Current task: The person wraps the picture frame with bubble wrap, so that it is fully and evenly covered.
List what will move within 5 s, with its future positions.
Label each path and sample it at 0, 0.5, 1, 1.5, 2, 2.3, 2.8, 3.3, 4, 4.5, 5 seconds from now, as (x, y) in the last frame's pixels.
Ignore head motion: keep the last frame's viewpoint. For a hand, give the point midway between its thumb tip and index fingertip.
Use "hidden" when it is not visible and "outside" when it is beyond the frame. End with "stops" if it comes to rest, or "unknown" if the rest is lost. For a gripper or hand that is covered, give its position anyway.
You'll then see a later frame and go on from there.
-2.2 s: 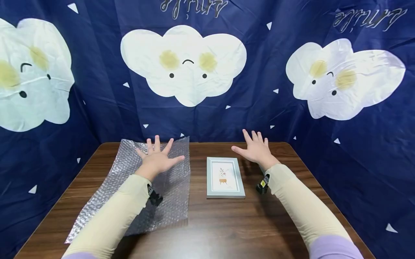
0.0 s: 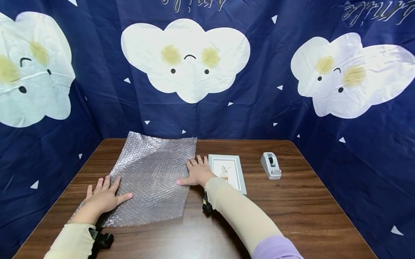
left hand: (118, 186) (115, 182) (115, 180) (114, 178) unknown
right hand: (175, 171) (177, 177) (176, 182) (176, 186) (176, 188) (175, 190) (174, 191) (173, 191) (178, 178) (178, 176) (178, 173)

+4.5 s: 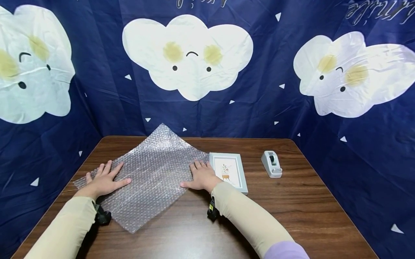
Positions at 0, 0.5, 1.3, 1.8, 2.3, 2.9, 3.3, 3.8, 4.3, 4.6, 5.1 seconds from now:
light blue picture frame: (228, 172) (228, 172) (228, 172) (228, 172) (228, 173) (225, 174) (226, 174) (229, 173) (231, 168) (231, 163) (220, 153)
left hand: (118, 172) (119, 165) (176, 152) (204, 173) (207, 181) (207, 185) (208, 184) (211, 181) unknown
right hand: (179, 173) (180, 170) (214, 158) (233, 169) (234, 180) unknown

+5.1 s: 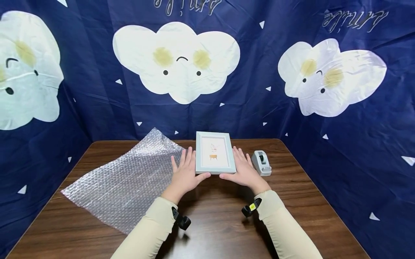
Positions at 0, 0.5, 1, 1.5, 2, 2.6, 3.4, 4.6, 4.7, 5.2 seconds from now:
clear bubble wrap sheet: (141, 180) (141, 180) (141, 180) (141, 180) (141, 180) (141, 180) (144, 181) (166, 180) (170, 180) (184, 180)
light blue picture frame: (215, 152) (194, 144) (173, 145) (157, 154) (149, 164) (146, 170) (146, 173) (169, 172) (172, 172) (186, 172)
left hand: (196, 162) (175, 154) (153, 154) unknown

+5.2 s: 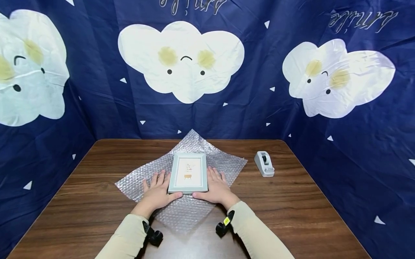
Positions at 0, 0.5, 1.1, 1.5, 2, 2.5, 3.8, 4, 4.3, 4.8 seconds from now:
clear bubble wrap sheet: (187, 179) (195, 180) (205, 180) (204, 181) (204, 181) (204, 181) (203, 180) (203, 179) (203, 177) (203, 176)
light blue picture frame: (189, 172) (197, 173) (207, 173) stops

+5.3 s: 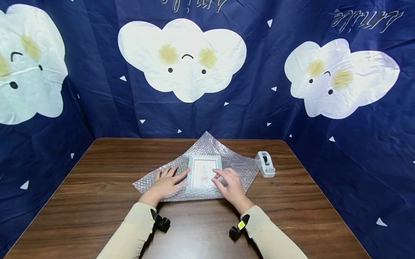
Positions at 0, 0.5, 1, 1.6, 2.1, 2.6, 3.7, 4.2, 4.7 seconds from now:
right hand: (207, 176) (205, 176) (204, 177) (203, 180) (199, 180) (198, 180) (200, 170) (207, 147) (212, 145)

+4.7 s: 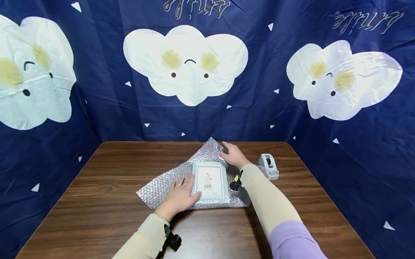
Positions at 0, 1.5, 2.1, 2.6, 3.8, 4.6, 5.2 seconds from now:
right hand: (215, 147) (215, 146) (211, 144) (211, 144) (211, 159) (211, 175) (210, 180)

